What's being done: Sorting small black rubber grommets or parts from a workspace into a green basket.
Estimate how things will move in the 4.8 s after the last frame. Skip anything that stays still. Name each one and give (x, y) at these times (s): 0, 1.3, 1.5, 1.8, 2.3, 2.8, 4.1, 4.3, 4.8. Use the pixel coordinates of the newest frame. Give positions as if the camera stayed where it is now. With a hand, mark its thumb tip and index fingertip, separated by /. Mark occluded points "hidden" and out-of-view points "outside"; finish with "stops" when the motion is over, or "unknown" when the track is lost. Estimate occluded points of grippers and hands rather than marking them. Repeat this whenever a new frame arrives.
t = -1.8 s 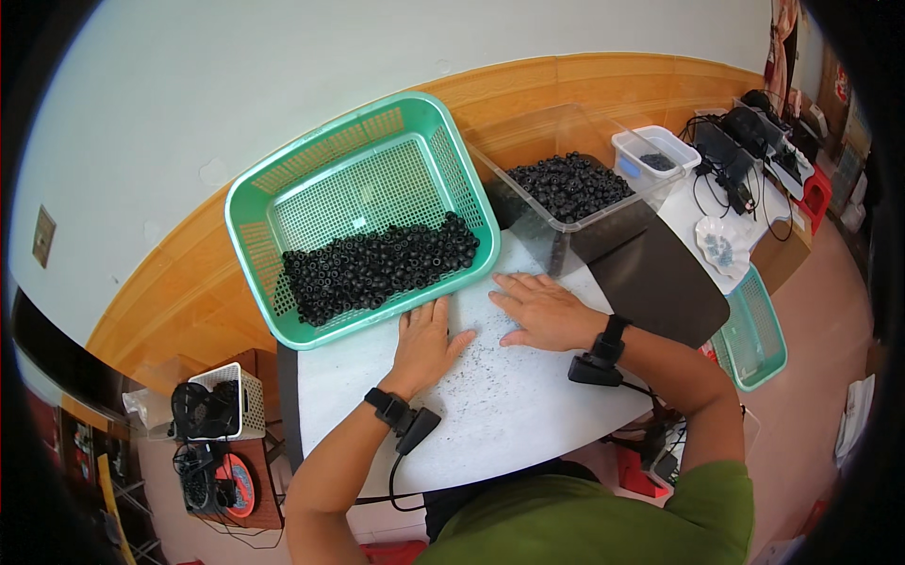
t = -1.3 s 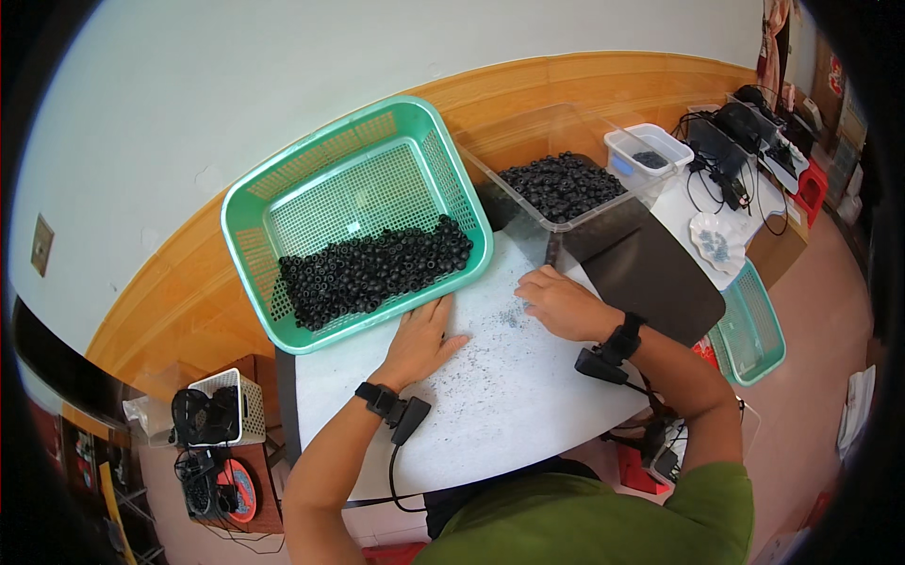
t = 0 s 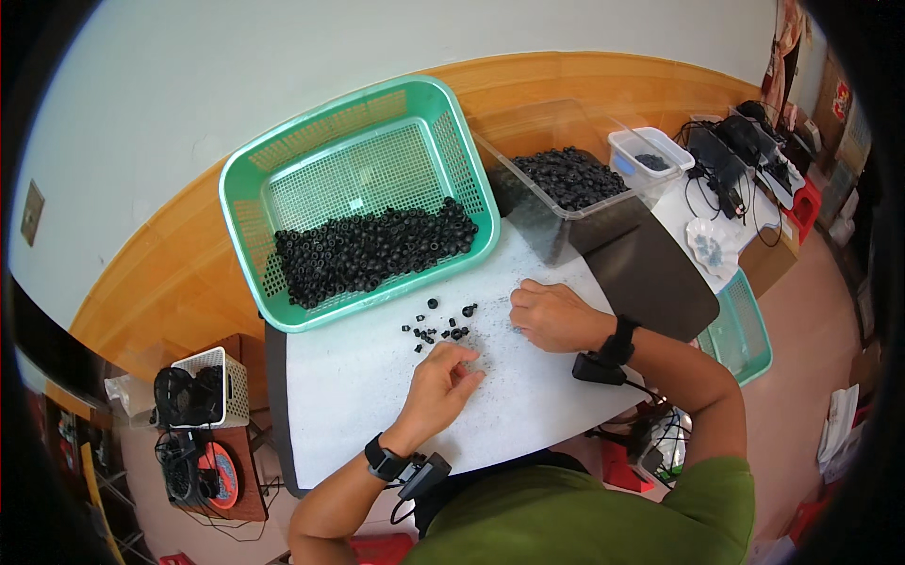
round black grommet: (457, 333) (457, 333) (457, 333) (457, 333) (457, 333) (456, 334) (451, 379) (450, 376) (460, 381)
left hand: (480, 377)/(475, 358) (456, 350)/(469, 371) (468, 356)/(477, 369) (469, 354)/(477, 372) (466, 357)/(473, 378) (453, 349)/(454, 332) (441, 379)/(457, 370) (449, 377)/(458, 367) (466, 390)/(471, 382)
right hand: (528, 330)/(529, 326) (494, 346)/(490, 338) (492, 351)/(490, 339) (486, 358)/(481, 352) (497, 341)/(496, 334) (498, 331)/(500, 324) (466, 375)/(457, 370) (467, 373)/(458, 371) (481, 388)/(470, 380)

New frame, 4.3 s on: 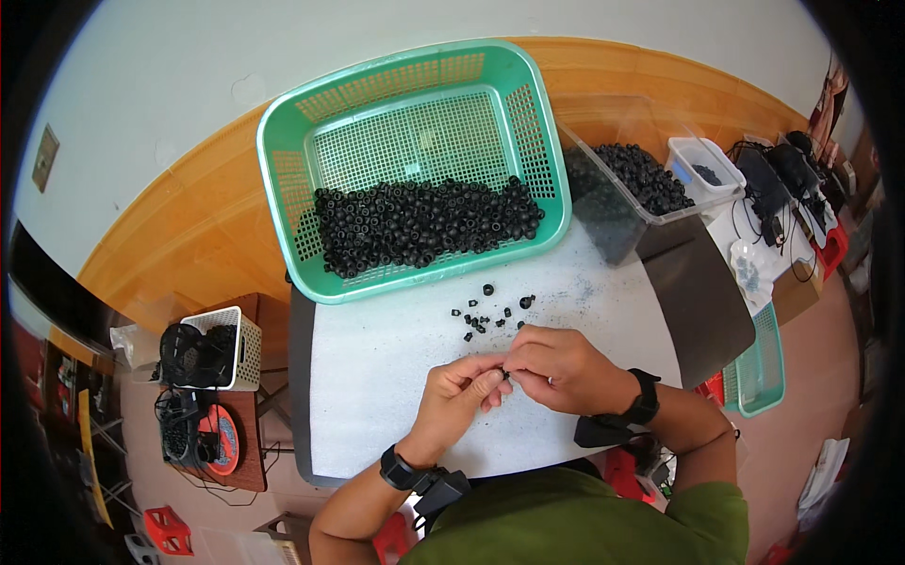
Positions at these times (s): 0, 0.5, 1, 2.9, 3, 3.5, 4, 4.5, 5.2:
round black grommet: (505, 374) (510, 379) (505, 371) (509, 373) (510, 374) (504, 372) (669, 184) hidden hidden
round black grommet: (525, 302) (525, 302) (525, 302) (525, 302) (525, 302) (525, 302) (525, 302) (523, 304) (513, 323)
tiny black insert: (520, 325) (520, 325) (520, 326) (510, 369) hidden hidden hidden hidden hidden
left hand: (499, 373)/(509, 362) (514, 389)/(520, 380) (509, 378)/(512, 370) (511, 382)/(515, 371) (512, 379)/(516, 368) (510, 377)/(512, 369) (500, 365)/(504, 366) (498, 365)/(501, 367) (496, 362)/(499, 357)
right hand: (523, 373)/(517, 370) (531, 389)/(522, 380) (533, 328)/(531, 325) (523, 387)/(511, 368) (518, 381)/(512, 364) (512, 384)/(516, 374) (672, 196)/(679, 173) (539, 302)/(534, 296) (529, 325)/(524, 320)

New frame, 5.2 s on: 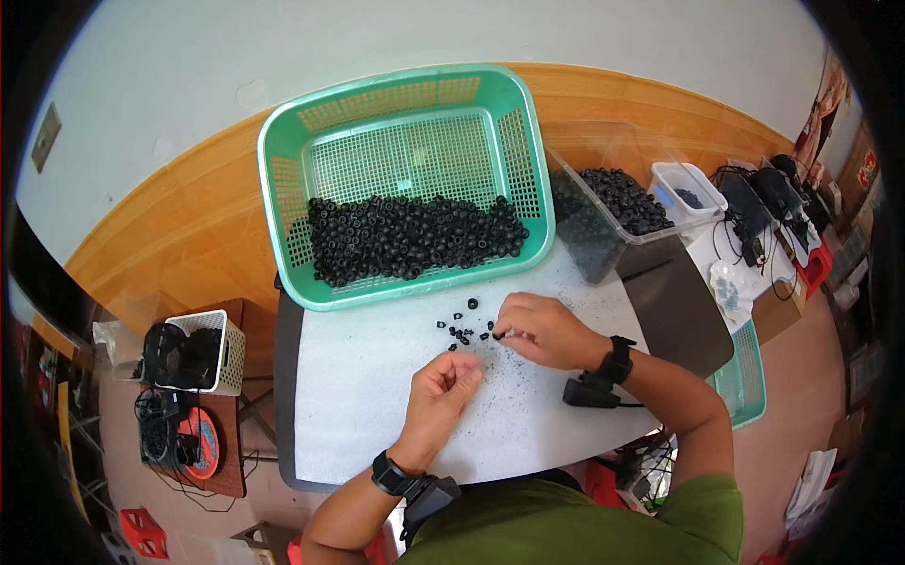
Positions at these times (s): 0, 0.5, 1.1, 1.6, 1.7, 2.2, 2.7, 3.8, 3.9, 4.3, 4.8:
round black grommet: (496, 335) (475, 376) (490, 378) (490, 388) (490, 388) (498, 393) (487, 377) (491, 382) (491, 382) (487, 377) (491, 384)
tiny black insert: (518, 316) (518, 316) (518, 316) (518, 316) (518, 316) (518, 316) (522, 323) (491, 378) (491, 377) hidden hidden
left hand: (479, 372)/(482, 367) (485, 382)/(485, 372) (494, 391)/(499, 372) (501, 397)/(491, 387) (501, 397)/(491, 387) (502, 403)/(503, 390) (487, 388)/(486, 378) (497, 391)/(493, 380) (494, 390)/(493, 380) (488, 383)/(487, 377) (493, 388)/(494, 382)
right hand: (512, 338)/(507, 332) (545, 329)/(545, 325) (524, 366)/(526, 360) (504, 390)/(503, 387) (503, 388)/(501, 385) (509, 394)/(511, 388) (529, 327)/(530, 320) (508, 381)/(500, 374) (507, 379)/(499, 372) (499, 393)/(494, 371) (500, 394)/(503, 382)

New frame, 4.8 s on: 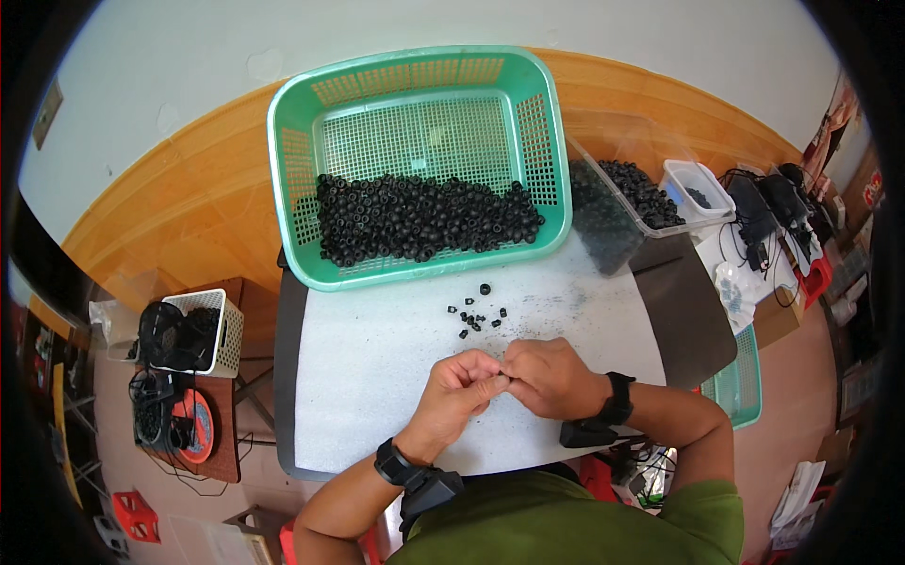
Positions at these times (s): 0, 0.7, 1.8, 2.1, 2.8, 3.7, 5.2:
round black grommet: (485, 290) (485, 290) (496, 367) (498, 367) (502, 370) (495, 362) (492, 371)
tiny black insert: (502, 312) (502, 312) (502, 312) (502, 312) (502, 312) (506, 340) hidden
left hand: (504, 378)/(504, 371) (521, 400)/(524, 396) (500, 373)/(503, 364) (502, 376)/(505, 361) (507, 379)/(507, 369) (499, 369)/(499, 358) (491, 376)/(495, 367)
right hand: (510, 384)/(515, 372) (534, 293)/(527, 284) (569, 318)/(573, 311) (559, 331)/(559, 328) (515, 369)/(515, 364) (511, 342)/(506, 343) (493, 381)/(508, 366)

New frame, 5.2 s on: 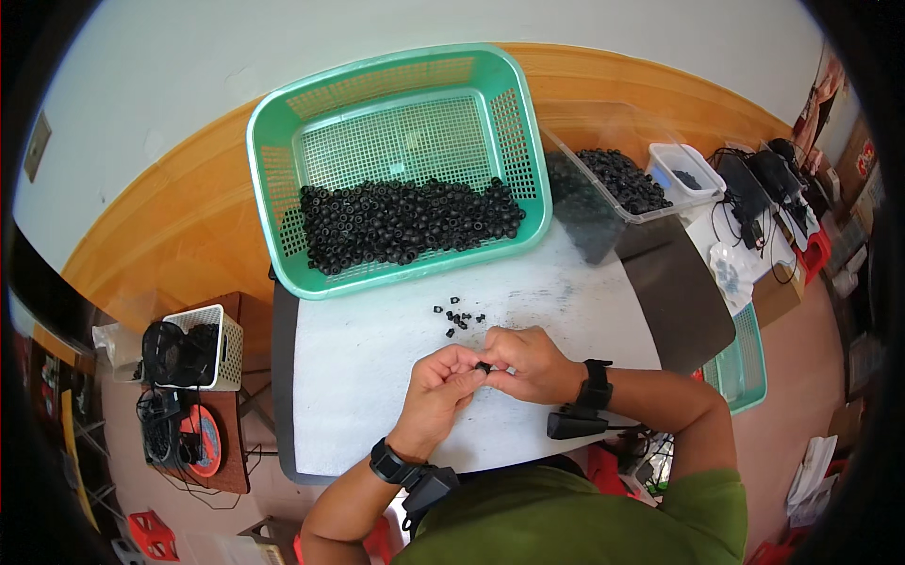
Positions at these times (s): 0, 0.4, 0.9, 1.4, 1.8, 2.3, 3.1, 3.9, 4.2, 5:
round black grommet: (482, 367) (479, 369) (485, 361) (535, 298) (578, 240) hidden hidden hidden hidden hidden
left hand: (481, 372)/(485, 363) (480, 373)/(480, 364) (482, 362)/(485, 364) (487, 373)/(489, 375) (495, 375)/(499, 376) (507, 383)/(508, 388) (496, 372)/(496, 378) (446, 359)/(451, 357) (400, 272)/(395, 253) (429, 270)/(429, 262)
right hand: (485, 377)/(497, 361) (479, 377)/(500, 362) (483, 374)/(494, 354) (491, 382)/(502, 371) (571, 257)/(590, 244) (536, 266)/(539, 265) (493, 309)/(491, 304) (531, 314)/(524, 307) stops

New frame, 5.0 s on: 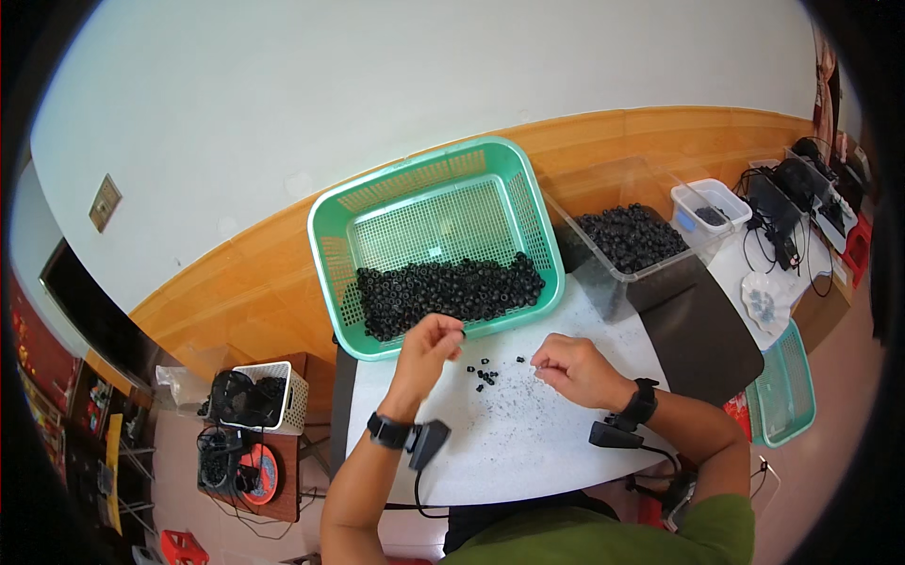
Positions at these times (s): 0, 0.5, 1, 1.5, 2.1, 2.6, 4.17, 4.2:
round black grommet: (461, 335) (492, 406) (497, 417) (473, 396) (498, 406) (497, 408) hidden hidden
tiny black insert: (520, 359) (520, 359) (520, 359) (517, 358) (481, 395) (482, 404) hidden hidden
left hand: (460, 335)/(460, 329) (482, 408)/(492, 391) (495, 419)/(496, 406) (472, 402)/(472, 390) (495, 414)/(494, 400) (499, 417)/(497, 404) (505, 416)/(510, 409) (503, 413)/(507, 408)
right hand: (542, 373)/(540, 365) (522, 403)/(517, 395) (511, 418)/(496, 412) (527, 363)/(525, 360) (503, 399)/(503, 394) (507, 408)/(505, 403) (642, 259)/(639, 237) (647, 253)/(644, 231)

